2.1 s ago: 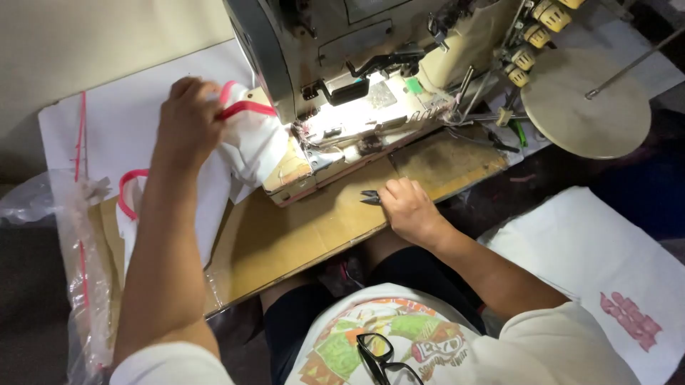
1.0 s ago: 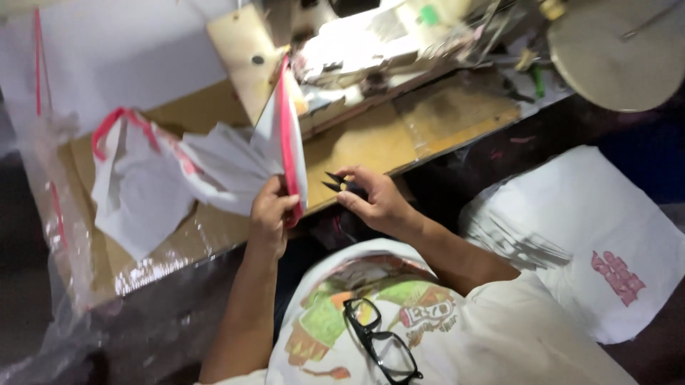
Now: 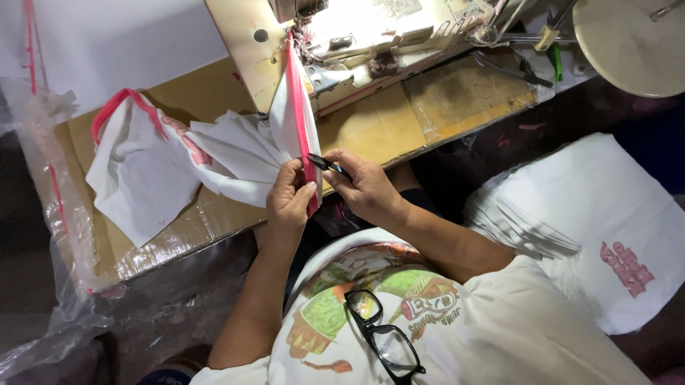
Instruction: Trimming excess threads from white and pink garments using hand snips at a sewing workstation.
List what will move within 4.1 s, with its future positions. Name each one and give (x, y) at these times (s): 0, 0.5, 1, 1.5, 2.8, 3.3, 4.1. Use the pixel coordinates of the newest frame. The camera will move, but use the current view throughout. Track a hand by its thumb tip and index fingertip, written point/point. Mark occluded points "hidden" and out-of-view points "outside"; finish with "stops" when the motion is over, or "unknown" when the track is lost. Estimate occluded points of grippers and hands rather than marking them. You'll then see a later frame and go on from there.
blue thread snips: (331, 167) (334, 167) (339, 150) (355, 143) (355, 155) (354, 156) (360, 128)
left hand: (312, 181)/(314, 170) (311, 182)/(313, 167) (311, 185)/(315, 169) (312, 194)/(316, 186) (328, 188)/(332, 189) (327, 185)/(332, 184) (324, 189)/(328, 191)
right hand: (322, 172)/(316, 158) (327, 173)/(321, 161) (334, 154)/(328, 145) (342, 149)/(338, 130) (344, 163)/(344, 148) (342, 164)/(341, 151) (340, 121)/(338, 130)

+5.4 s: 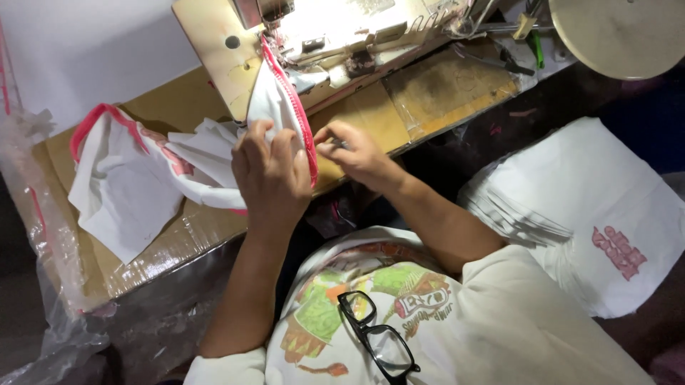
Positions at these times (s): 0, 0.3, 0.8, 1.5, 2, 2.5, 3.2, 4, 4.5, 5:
blue thread snips: (336, 143) (332, 146) (325, 154) (328, 144) (335, 159) (341, 134) (328, 154) (378, 126) (376, 134) (302, 78)
white garment with pink trim: (195, 166) (197, 167) (199, 166) (200, 166) (197, 163) (200, 164) (203, 164) (188, 169) (165, 177) (166, 173)
left hand: (296, 147)/(291, 136) (291, 150)/(290, 158) (295, 171)/(293, 182) (303, 168)/(299, 181) (285, 169)/(289, 185) (327, 215)/(327, 218) (287, 160)/(293, 171) (278, 187)/(280, 160) (263, 97)/(241, 77) (230, 82)/(225, 82)
right hand: (318, 141)/(315, 137) (309, 152)/(313, 154) (320, 159)/(317, 143) (310, 151)/(313, 154) (330, 167)/(325, 150) (334, 137)/(331, 132) (312, 162)/(317, 161) (365, 132)/(370, 115) (364, 142)/(362, 128) (308, 96)/(310, 77)

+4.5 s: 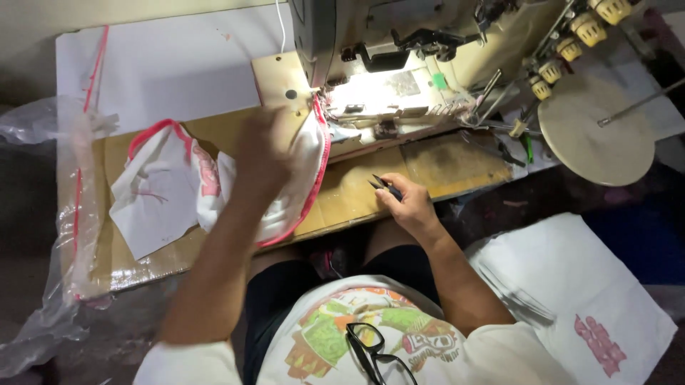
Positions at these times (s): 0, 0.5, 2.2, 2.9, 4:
blue thread snips: (389, 188) (340, 131) (385, 173) stops
white garment with pink trim: hidden hidden (515, 374) (429, 287) (252, 208)
left hand: (306, 138)/(294, 119) (283, 121)/(279, 121) unknown
right hand: (378, 191)/(378, 180) (343, 144)/(348, 130) (478, 325)/(472, 312) (454, 279)/(461, 284) (326, 188)/(332, 189)

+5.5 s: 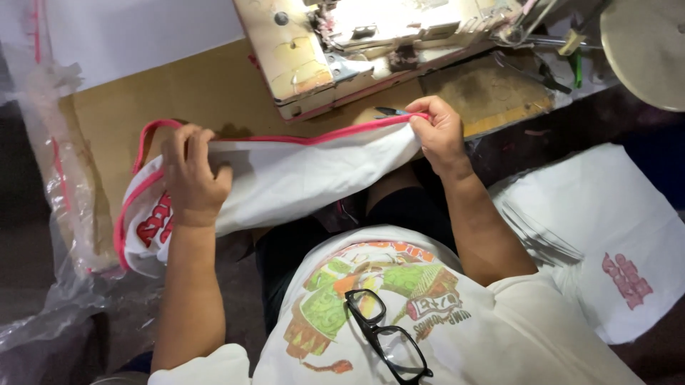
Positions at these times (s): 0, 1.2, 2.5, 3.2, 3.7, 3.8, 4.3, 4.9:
white garment with pink trim: (273, 176) (262, 189) (282, 185) (265, 186) (213, 170) (197, 175) (186, 178) (194, 141)
left hand: (215, 168)/(212, 141) (185, 209)/(190, 200) (203, 205)/(193, 171) (158, 162)/(168, 173) (42, 123)/(68, 125) (72, 85)/(76, 86) (131, 86)/(135, 90) (167, 41)/(177, 47)
right hand: (414, 120)/(409, 108) (307, 159)/(304, 156) (337, 152)/(323, 143) (349, 142)/(354, 143) (315, 212)/(333, 217) (275, 296)/(261, 290) (291, 270)/(273, 248) (294, 247)/(287, 242)

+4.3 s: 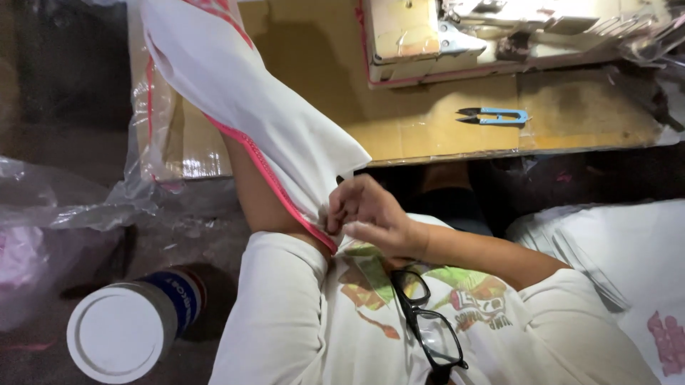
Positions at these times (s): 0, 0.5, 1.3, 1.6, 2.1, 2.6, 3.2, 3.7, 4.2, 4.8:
white garment with pink trim: (262, 118) (279, 83) (318, 102) (317, 133) (275, 124) (368, 115) (386, 119) (391, 122) (397, 115) (412, 152)
left hand: (228, 14)/(232, 19) outside (256, 97)/(253, 90) (265, 133)/(265, 125) outside outside (415, 30)/(425, 7) (418, 12)/outside (404, 3)/outside (434, 96)/(454, 83)
right hand: (346, 234)/(332, 208) (344, 214)/(339, 207) (374, 138)/(371, 124) (272, 71)/(258, 56) (380, 176)/(361, 164) (408, 118)/(426, 116) (417, 110)/(417, 111) (432, 110)/(433, 113) (445, 114)/(444, 121) (470, 121)/(467, 126)

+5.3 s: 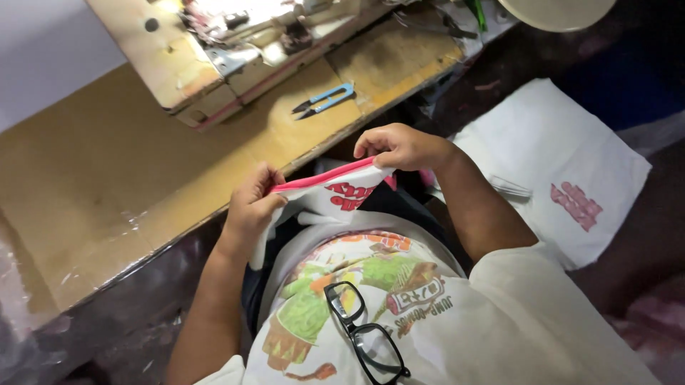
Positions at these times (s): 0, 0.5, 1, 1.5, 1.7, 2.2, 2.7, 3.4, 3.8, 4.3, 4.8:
white garment with pink trim: (321, 198) (347, 197) (236, 162) (225, 171) (214, 161) (222, 156) (220, 131) (216, 119) (212, 118) (208, 126) (206, 126)
left hand: (283, 200)/(283, 186) (292, 221)/(297, 215) (114, 39)/(109, 33) (132, 15)/outside (120, 39)/(114, 35) (178, 74)/(167, 34) (164, 22)/(158, 26) outside outside outside outside
right hand: (377, 160)/(360, 155) (390, 159)/(374, 155) (317, 105)/(306, 88) (213, 118)/(231, 123) (216, 106)/(228, 112) (242, 120)/(246, 125) (242, 81)/(245, 91) (244, 66)/(245, 78) (245, 64)/(246, 77) (251, 90)/(254, 104) (242, 75)/(244, 90)

